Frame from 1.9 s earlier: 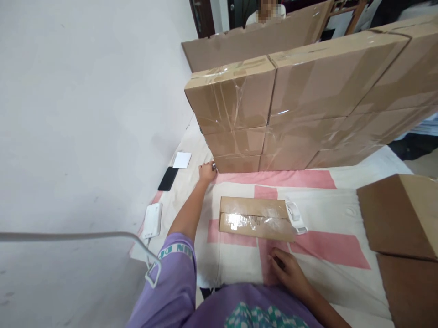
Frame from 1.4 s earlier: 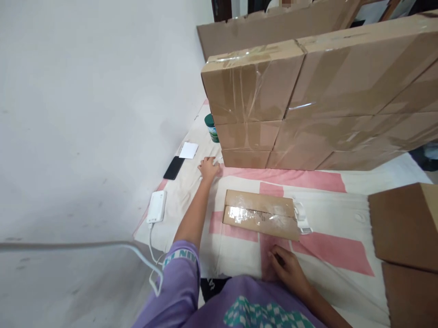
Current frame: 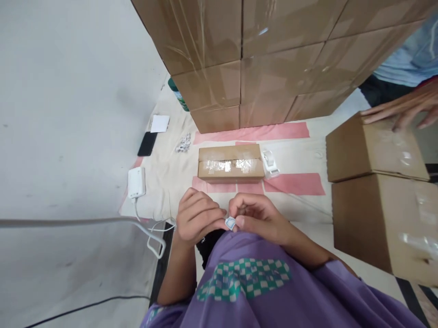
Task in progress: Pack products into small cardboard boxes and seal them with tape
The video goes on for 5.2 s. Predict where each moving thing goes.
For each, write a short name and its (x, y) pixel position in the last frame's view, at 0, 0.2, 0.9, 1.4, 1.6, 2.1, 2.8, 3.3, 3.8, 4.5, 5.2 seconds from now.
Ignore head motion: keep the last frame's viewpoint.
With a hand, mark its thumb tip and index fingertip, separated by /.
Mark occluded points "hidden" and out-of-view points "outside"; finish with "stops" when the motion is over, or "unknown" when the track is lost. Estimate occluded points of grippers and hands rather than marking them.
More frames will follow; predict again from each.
small white sticker: (230, 222) (238, 234) (265, 293) (263, 295) (267, 296) (278, 311) (278, 308) (274, 283) (265, 252) (263, 243) (261, 241)
left hand: (229, 221)/(225, 215) (236, 237)/(237, 230) (267, 288)/(261, 291) (264, 292)/(258, 287) (267, 297)/(260, 291) (276, 312)/(273, 309) (279, 311)/(274, 305) (272, 282)/(267, 283) (264, 251)/(259, 254) (263, 240)/(257, 246) (260, 238)/(254, 244)
right hand: (233, 221)/(234, 221) (244, 230)/(243, 232) (269, 287)/(267, 288) (269, 293)/(271, 281) (271, 293)/(276, 282) (278, 304)/(286, 294) (278, 301)/(287, 293) (276, 275)/(274, 281) (265, 249)/(267, 248) (265, 244)/(262, 244) (264, 238)/(260, 238)

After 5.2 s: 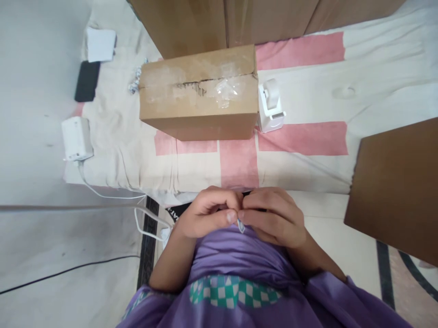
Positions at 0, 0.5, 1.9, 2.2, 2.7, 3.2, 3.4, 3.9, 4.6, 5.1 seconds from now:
small taped cardboard box: (199, 93) (199, 93) (199, 93) (199, 93) (199, 93) (199, 93) (199, 93) (199, 93) (199, 93) (208, 95)
small white sticker: (240, 224) (237, 215) (235, 201) (237, 198) (231, 195) (222, 188) hidden hidden hidden hidden
left hand: (239, 220)/(229, 227) (234, 209)/(225, 217) (234, 195)/(226, 206) (234, 193)/(226, 204) (226, 189)/(223, 202) (220, 180)/(211, 193) (202, 172)/(198, 186) (139, 114)/(134, 121) (145, 100)/(142, 93) (158, 54)/(156, 51)
right hand: (246, 220)/(239, 219) (244, 212)/(236, 214) (244, 204)/(236, 205) (247, 202)/(240, 208) (243, 202)/(233, 203) (230, 194)/(221, 194) (225, 193)/(216, 195) (221, 179)/(214, 183) (222, 177)/(214, 179) (272, 127)/(269, 133)

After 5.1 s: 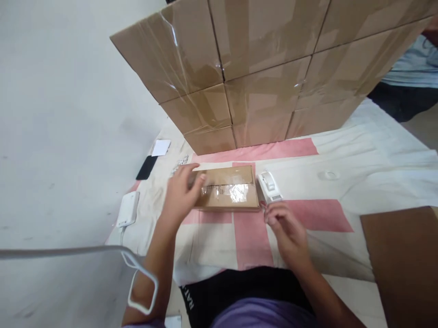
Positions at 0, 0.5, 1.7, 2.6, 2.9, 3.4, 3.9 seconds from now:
small taped cardboard box: (224, 189) (222, 195) (222, 195) (221, 196) (218, 195) (218, 194) (220, 197)
left hand: (199, 175)/(197, 168) (211, 185)/(210, 170) (212, 186)/(212, 171) (212, 186)/(213, 172) (212, 185)/(212, 172) (208, 182)/(212, 172) (205, 184)/(211, 174)
right hand: (269, 216)/(267, 221) (251, 200)/(252, 202) (249, 203)/(250, 188) (251, 200)/(251, 188) (250, 207)/(251, 203) (268, 241)/(264, 237) outside

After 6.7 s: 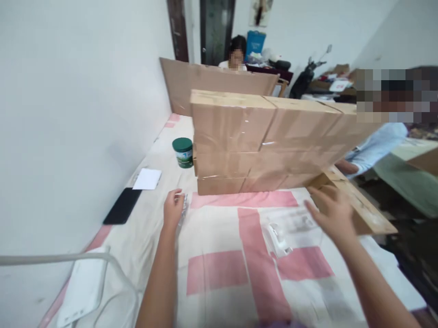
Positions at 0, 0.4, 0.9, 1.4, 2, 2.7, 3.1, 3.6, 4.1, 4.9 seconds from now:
green cylindrical can: (183, 152) (183, 152) (183, 152) (183, 152) (139, 178) (235, 263) stops
small cardboard box with flaps: hidden (190, 143) (190, 143) (180, 146) (164, 151) (266, 217) (260, 223) stops
white paper pad: (147, 179) (147, 179) (147, 179) (147, 179) (147, 179) (147, 179) (147, 179) (130, 200) (153, 179) (154, 181)
small white sticker: hidden hidden hidden hidden hidden (228, 319) outside (220, 320) (220, 318) (217, 323)
left hand: (182, 195)/(180, 193) (154, 192)/(163, 189) (139, 194)/(146, 192) (146, 150)/(146, 152) (133, 175)/(130, 173) (217, 280)/(208, 253) outside (153, 202)/(135, 200) (164, 189)/(159, 181) (166, 188)/(159, 183)
right hand: (290, 201)/(291, 193) (166, 175)/(170, 154) (173, 150)/(192, 143) unknown

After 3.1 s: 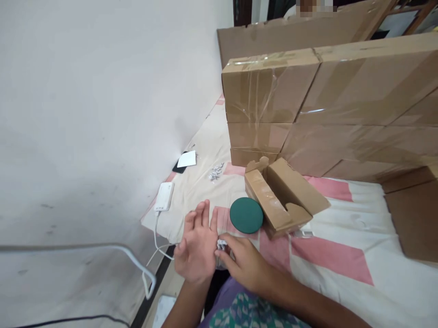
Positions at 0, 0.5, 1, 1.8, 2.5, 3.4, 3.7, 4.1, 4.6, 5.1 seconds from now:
green cylindrical can: (246, 216) (246, 216) (246, 216) (246, 216) (247, 216) (196, 228) (183, 227) (225, 207) (246, 216) (247, 218)
small cardboard box with flaps: (282, 197) (282, 197) (282, 197) (282, 197) (282, 197) (251, 187) (256, 185) (269, 207) (246, 216) (246, 217)
white paper pad: (187, 159) (187, 160) (202, 148) stops
small white sticker: (222, 244) (230, 251) (232, 253) (229, 253) (237, 236) stops
left hand: (180, 235)/(191, 215) (199, 162)/(189, 159) (208, 156)/(206, 150) (209, 155)/(205, 150) (260, 208)/(263, 189) (190, 236)/(178, 212) (165, 249)/(148, 203) (209, 233)/(190, 182) (231, 208)/(229, 193) (228, 211)/(235, 208)
right hand: (219, 255)/(213, 245) (230, 252)/(230, 254) (234, 253)/(231, 253) (227, 255)/(231, 255) (255, 252)/(253, 246) (251, 227)/(244, 226) (253, 213)/(253, 206) (270, 235)/(277, 246) (280, 236)/(286, 244) (282, 228)/(289, 218)

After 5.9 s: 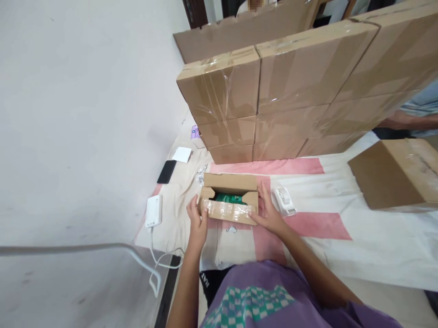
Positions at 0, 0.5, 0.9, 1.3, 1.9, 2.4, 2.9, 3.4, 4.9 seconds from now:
strip of clear tape: hidden hidden hidden hidden hidden (292, 220) (290, 222) (295, 224) (236, 198)
left hand: (204, 208)/(195, 196) (223, 220)/(217, 206) (240, 216)/(233, 197) (258, 222)/(261, 207) (297, 216)/(285, 190) (292, 215)/(285, 190) (295, 215)/(287, 192) (288, 216)/(296, 210) (236, 199)/(230, 188)
right hand: (249, 211)/(261, 182) (249, 212)/(243, 205) (291, 199)/(290, 199) (289, 201)/(288, 208) (296, 218)/(299, 228) (291, 218)/(301, 231) (290, 227)/(294, 238) (291, 229)/(289, 226) (245, 205)/(242, 186)

